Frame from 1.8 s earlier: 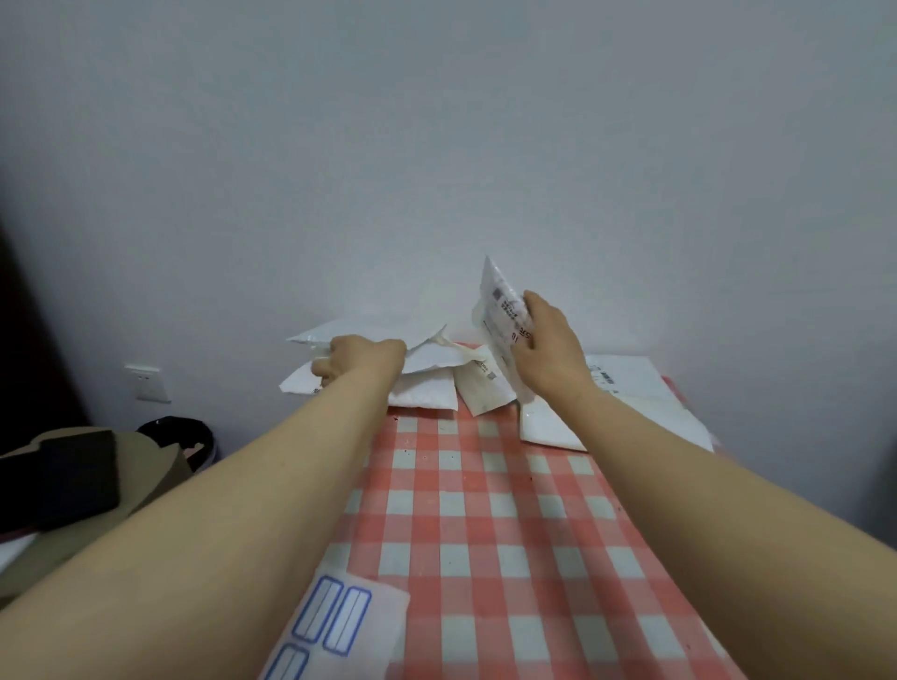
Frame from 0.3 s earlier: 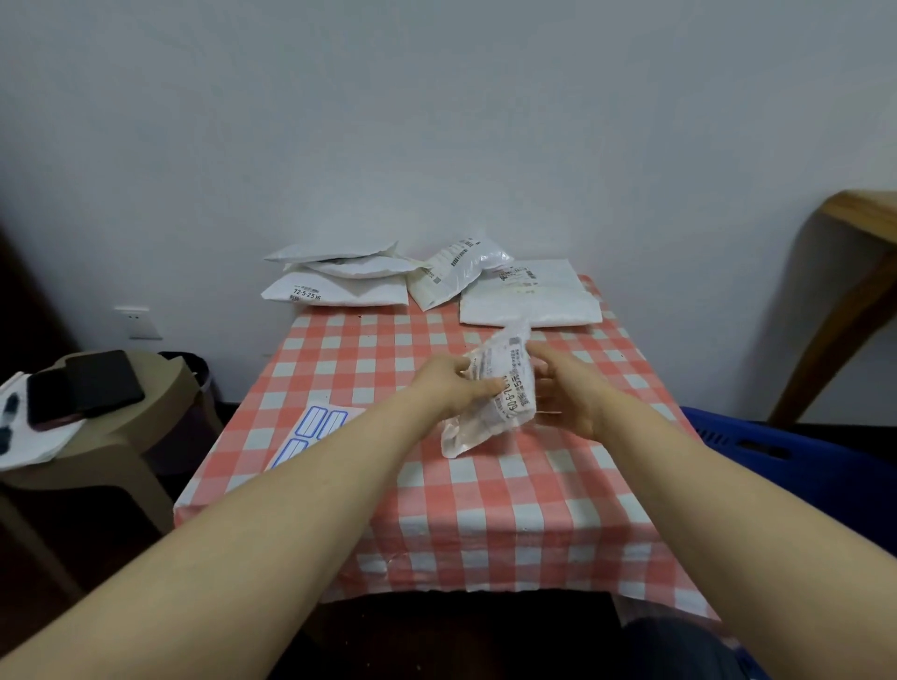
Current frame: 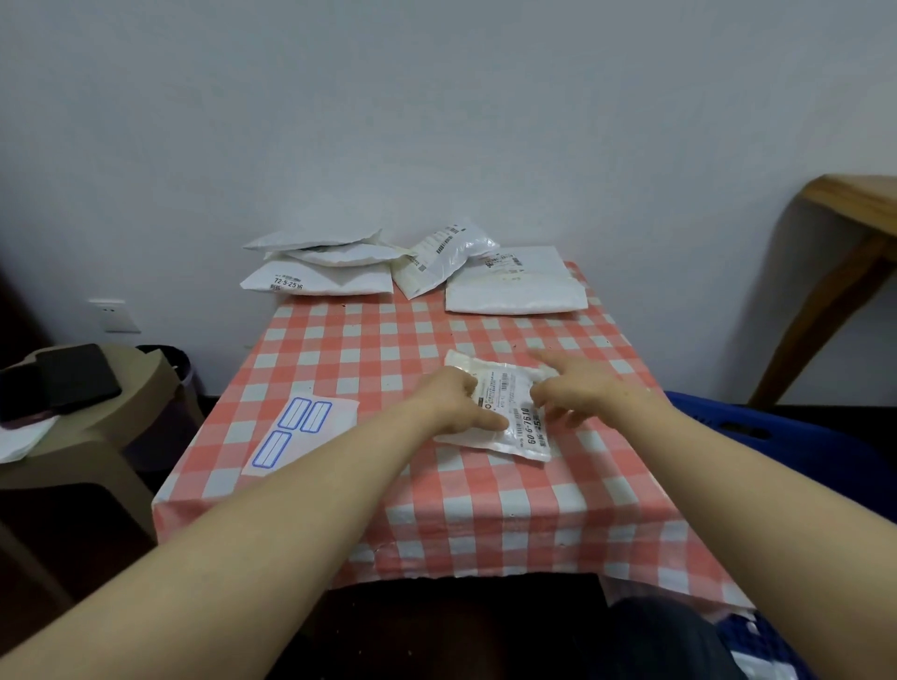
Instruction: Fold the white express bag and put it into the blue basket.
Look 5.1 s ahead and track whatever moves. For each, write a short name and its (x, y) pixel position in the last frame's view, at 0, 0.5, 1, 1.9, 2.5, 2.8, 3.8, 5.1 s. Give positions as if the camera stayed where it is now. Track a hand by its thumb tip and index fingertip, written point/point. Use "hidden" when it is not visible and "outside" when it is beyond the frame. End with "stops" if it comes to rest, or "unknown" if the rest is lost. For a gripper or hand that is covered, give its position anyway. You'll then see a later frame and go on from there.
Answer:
small white express bag: (498, 405) (498, 415) (494, 418) (482, 428) (480, 422) stops
left hand: (506, 424)/(477, 389) (496, 440)/(480, 413) (487, 433)/(478, 409) (469, 432)/(461, 397) (465, 415)/(471, 375) (472, 426)/(459, 401) (461, 422)/(468, 390) (466, 419)/(464, 376)
right hand: (536, 399)/(527, 350) (506, 435)/(506, 404) (502, 430)/(509, 412) (493, 439)/(486, 392) (492, 417)/(477, 374) (480, 435)/(479, 393) (475, 408)/(476, 383) (486, 416)/(474, 370)

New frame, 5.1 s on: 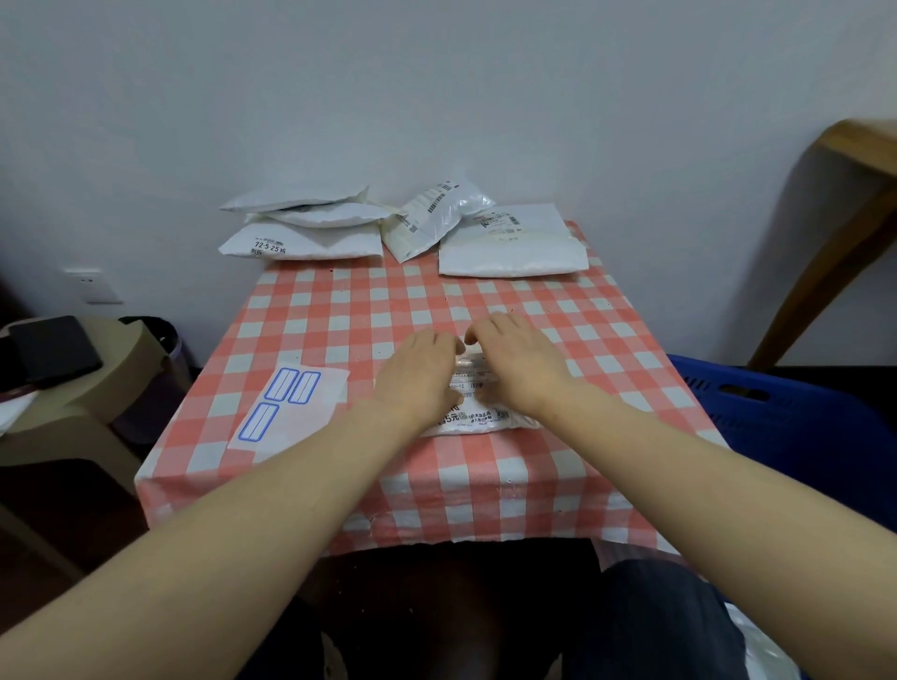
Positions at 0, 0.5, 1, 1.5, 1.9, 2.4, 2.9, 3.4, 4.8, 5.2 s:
left hand: (461, 386)/(458, 341) (470, 402)/(448, 389) (468, 401)/(460, 370) (468, 380)/(458, 365) (462, 346)/(453, 314) (457, 365)/(445, 334) (459, 368)/(447, 338) (443, 361)/(429, 332) (474, 364)/(457, 334) (456, 349)/(444, 321)
right hand: (482, 382)/(468, 334) (475, 414)/(471, 354) (479, 412)/(475, 372) (483, 369)/(475, 342) (476, 344)/(480, 313) (473, 361)/(476, 336) (471, 364)/(474, 342) (455, 360)/(454, 335) (486, 358)/(489, 334) (484, 347)/(483, 326)

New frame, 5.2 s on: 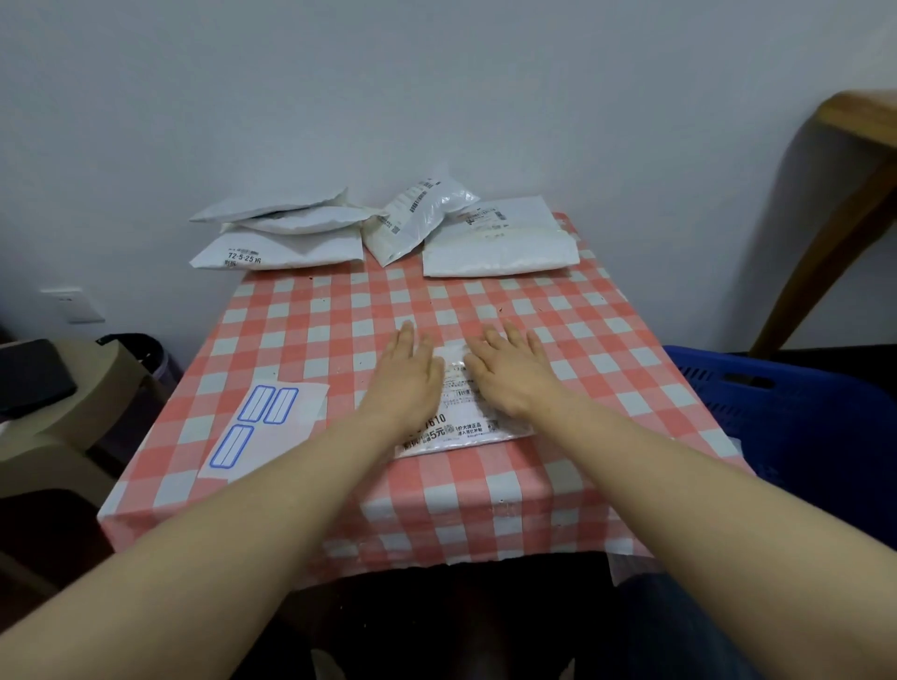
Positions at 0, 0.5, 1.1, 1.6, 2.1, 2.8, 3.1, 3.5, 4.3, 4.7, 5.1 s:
small white express bag: (457, 398) (439, 399) (456, 395) (457, 399) (457, 399) (436, 401) (436, 402) (448, 400) stops
left hand: (439, 358)/(426, 328) (414, 376)/(402, 344) (450, 373)/(435, 341) (451, 379)/(436, 347) (449, 380)/(432, 348) (409, 379)/(400, 347) (409, 381)/(399, 353) (431, 381)/(415, 348) (436, 385)/(426, 350) stops
right hand: (468, 354)/(468, 331) (433, 387)/(436, 353) (464, 368)/(465, 343) (462, 372)/(462, 346) (462, 372)/(462, 346) (430, 383)/(431, 353) (431, 384)/(432, 353) (459, 379)/(459, 351) (451, 382)/(446, 352) stops

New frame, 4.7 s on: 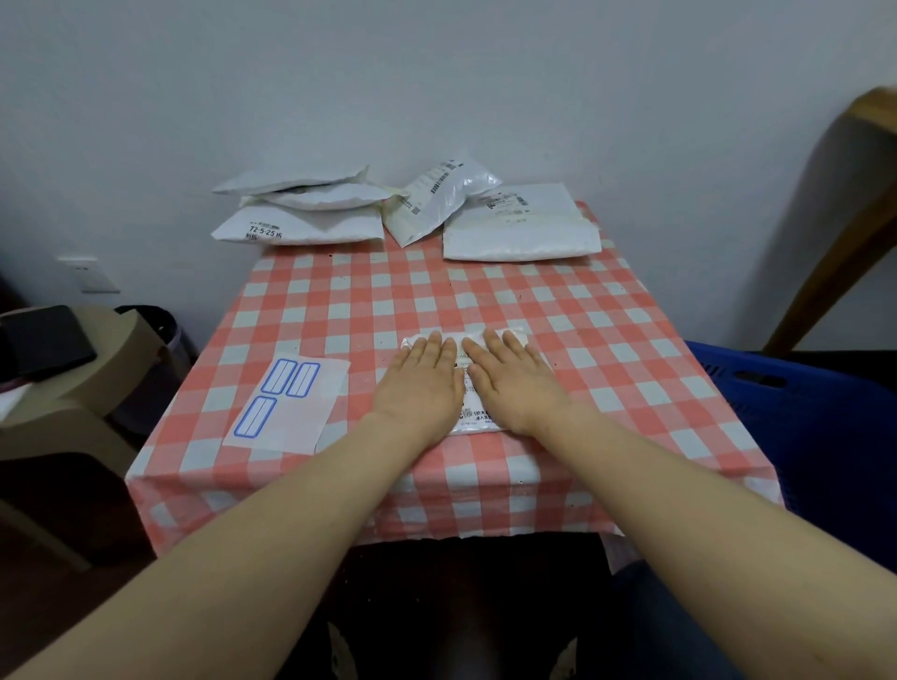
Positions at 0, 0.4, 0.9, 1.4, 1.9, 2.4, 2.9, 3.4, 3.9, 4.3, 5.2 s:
small white express bag: (468, 383) (469, 383) (471, 381) (464, 386) (468, 388) (479, 383) (479, 382) (463, 381) (470, 381) (480, 378) (602, 336)
left hand: (458, 365)/(448, 330) (458, 366)/(450, 333) (461, 359)/(447, 331) (456, 370)/(447, 335) (463, 374)/(448, 338) (467, 352)/(435, 309) (484, 379)/(480, 341) (450, 362)/(436, 329) (468, 366)/(452, 325) (467, 366)/(439, 326) (589, 338)/(550, 322)
right hand: (473, 364)/(467, 335) (473, 366)/(467, 338) (478, 352)/(474, 331) (469, 367)/(470, 336) (472, 366)/(468, 338) (499, 341)/(513, 308) (504, 366)/(501, 335) (467, 361)/(471, 332) (481, 353)/(489, 324) (506, 350)/(534, 329) (650, 343)/(644, 319)

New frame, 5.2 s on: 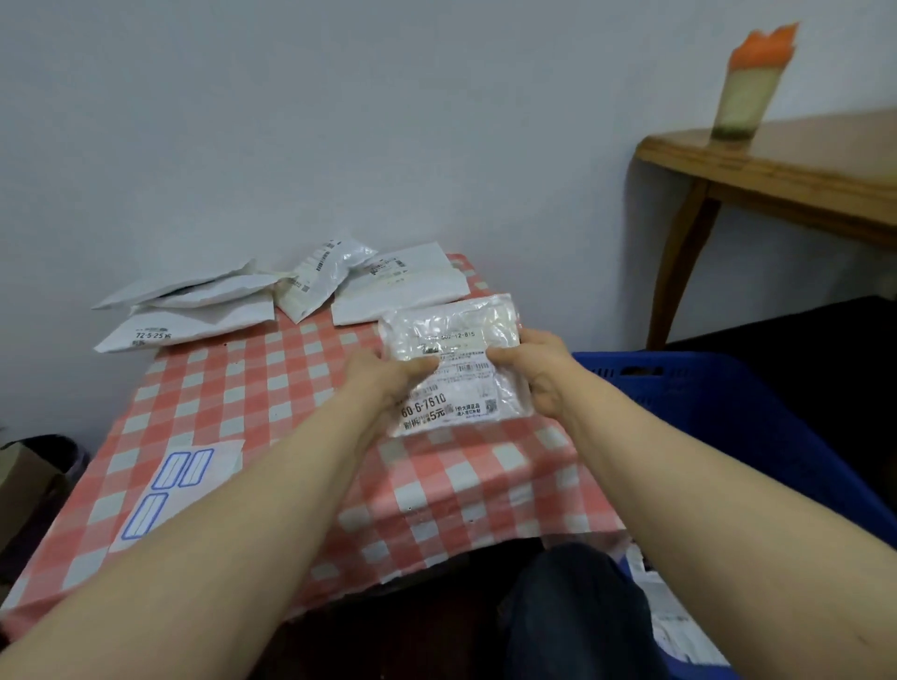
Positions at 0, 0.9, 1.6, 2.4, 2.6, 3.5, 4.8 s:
small white express bag: (454, 365) (458, 414) (445, 416) (451, 416) (452, 417) (518, 344) (757, 541)
left hand: (439, 369)/(413, 362) (442, 397)/(427, 368) (431, 390)/(425, 381) (443, 401)/(435, 372) (443, 402)/(435, 374) (501, 342)/(487, 338) (708, 444)/(710, 434)
right hand: (488, 362)/(486, 344) (452, 391)/(445, 367) (448, 393)/(445, 369) (452, 401)/(459, 375) (453, 402)/(460, 374) (551, 337)/(577, 338) (796, 547)/(799, 554)

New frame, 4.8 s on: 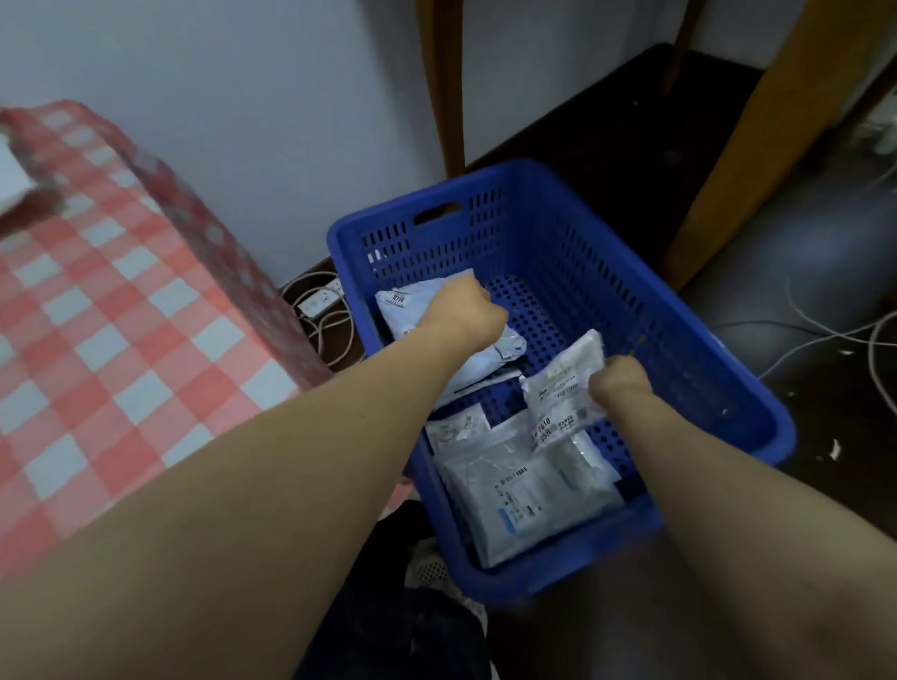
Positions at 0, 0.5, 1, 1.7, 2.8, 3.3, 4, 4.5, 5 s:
small white express bag: (563, 390) (536, 443) (513, 487) (476, 539) stops
large white padded express bag: (11, 175) (11, 175) (11, 175) (11, 175) (51, 210) (72, 225) (39, 308) (64, 363) (38, 421)

